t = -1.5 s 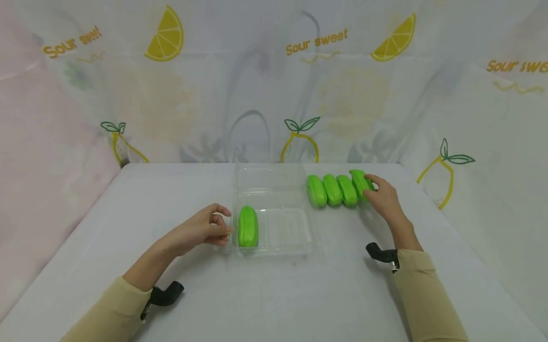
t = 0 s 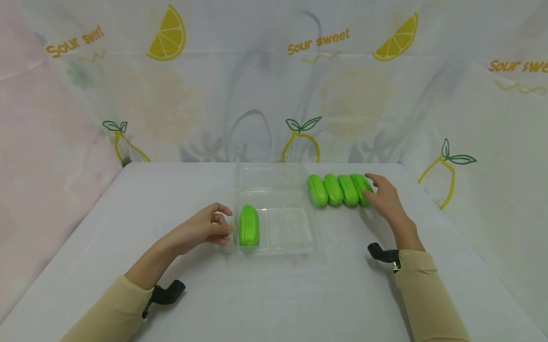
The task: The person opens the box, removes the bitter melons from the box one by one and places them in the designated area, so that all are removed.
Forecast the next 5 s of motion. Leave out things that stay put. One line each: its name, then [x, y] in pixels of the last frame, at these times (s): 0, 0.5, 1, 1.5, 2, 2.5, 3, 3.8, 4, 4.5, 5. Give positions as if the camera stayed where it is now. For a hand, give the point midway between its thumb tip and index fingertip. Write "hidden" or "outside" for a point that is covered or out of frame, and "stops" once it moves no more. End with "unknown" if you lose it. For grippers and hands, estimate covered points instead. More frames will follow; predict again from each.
right hand: [364, 183] [351, 175] [320, 182] [292, 199] [269, 213] [251, 225] [245, 228] [249, 232] [250, 232] [254, 232] [256, 225]

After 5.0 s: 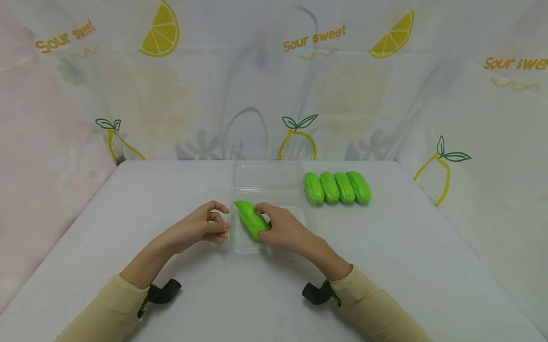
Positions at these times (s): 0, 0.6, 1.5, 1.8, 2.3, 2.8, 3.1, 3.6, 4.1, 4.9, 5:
green bitter melon: [253, 221] [259, 217] [282, 192] [290, 185] [309, 181] [334, 169] [348, 168] [361, 168] [374, 170] [378, 179] [378, 180]
right hand: [253, 224] [257, 217] [283, 193] [292, 187] [310, 178] [336, 171] [350, 168] [366, 170] [378, 172] [380, 182] [380, 182]

